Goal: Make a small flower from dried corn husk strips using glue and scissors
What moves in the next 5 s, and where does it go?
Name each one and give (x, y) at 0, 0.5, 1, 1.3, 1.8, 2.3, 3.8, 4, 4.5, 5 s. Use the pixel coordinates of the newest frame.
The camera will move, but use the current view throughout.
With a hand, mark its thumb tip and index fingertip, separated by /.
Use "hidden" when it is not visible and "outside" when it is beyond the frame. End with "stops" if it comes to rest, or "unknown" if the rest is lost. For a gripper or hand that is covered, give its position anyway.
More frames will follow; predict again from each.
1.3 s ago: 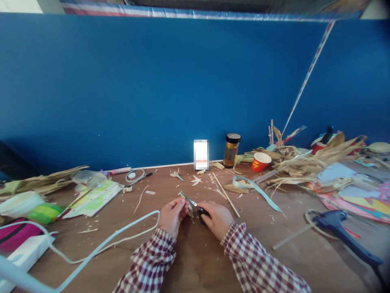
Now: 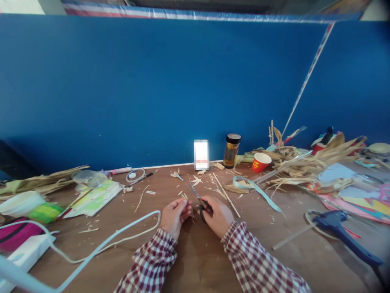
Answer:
black-handled metal scissors: (200, 202) (199, 203) (197, 203) (198, 203) (194, 207) (194, 207) (194, 207) (194, 207) (195, 206) (205, 199)
right hand: (203, 211)/(201, 199) (203, 213)/(199, 201) (203, 214)/(198, 201) (202, 214)/(198, 202) (201, 217)/(195, 208) (201, 217)/(194, 207) (202, 216)/(194, 206) (202, 216)/(194, 206) (203, 214)/(195, 205) (210, 208)/(209, 197)

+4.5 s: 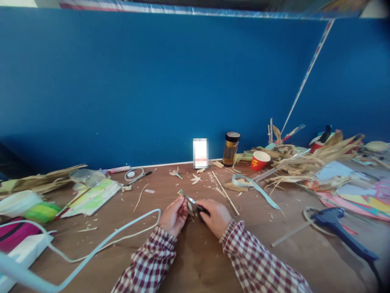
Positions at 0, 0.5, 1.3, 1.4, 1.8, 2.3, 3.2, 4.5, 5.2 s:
black-handled metal scissors: (194, 204) (204, 197) (211, 191) (212, 190) stops
small corn husk flower piece: (185, 200) (187, 202) (191, 207) (194, 209) (198, 210) (198, 207) stops
left hand: (183, 198)/(184, 198) (186, 198)/(186, 197) (192, 201)/(191, 199) (196, 202)/(193, 201) (200, 206)/(197, 205) (199, 205)/(197, 202) (202, 208)/(204, 208) (201, 206)/(201, 211) (202, 206)/(202, 208)
right hand: (202, 212)/(195, 203) (209, 206)/(209, 195) (217, 198)/(215, 192) (217, 198)/(216, 192) (217, 196)/(215, 191) (201, 203)/(197, 201) (206, 201)/(204, 204) stops

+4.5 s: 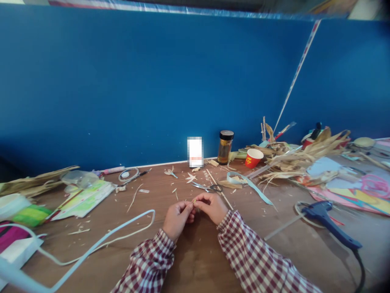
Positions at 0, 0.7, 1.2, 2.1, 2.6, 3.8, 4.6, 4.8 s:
small corn husk flower piece: (194, 205) (194, 205) (193, 202) (185, 208) (184, 208) (192, 201) (191, 198) (193, 197)
left hand: (195, 204)/(195, 209) (195, 204)/(196, 206) (193, 203)/(194, 206) (186, 199)/(187, 198) (182, 203)/(179, 212) (200, 202)/(197, 208) (194, 201)/(194, 201) (196, 202)/(195, 201)
right hand: (195, 203)/(193, 202) (196, 200)/(195, 202) (196, 201)/(195, 202) (199, 195)/(199, 199) (201, 194)/(200, 198) (198, 197)/(196, 198) (196, 200)/(195, 202) (196, 201)/(195, 202)

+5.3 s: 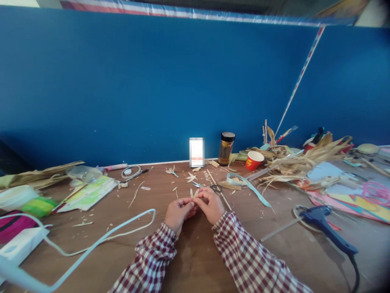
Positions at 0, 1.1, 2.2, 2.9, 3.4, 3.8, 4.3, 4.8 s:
right hand: (196, 199)/(195, 200) (195, 199)/(198, 190) (196, 198)/(201, 193) stops

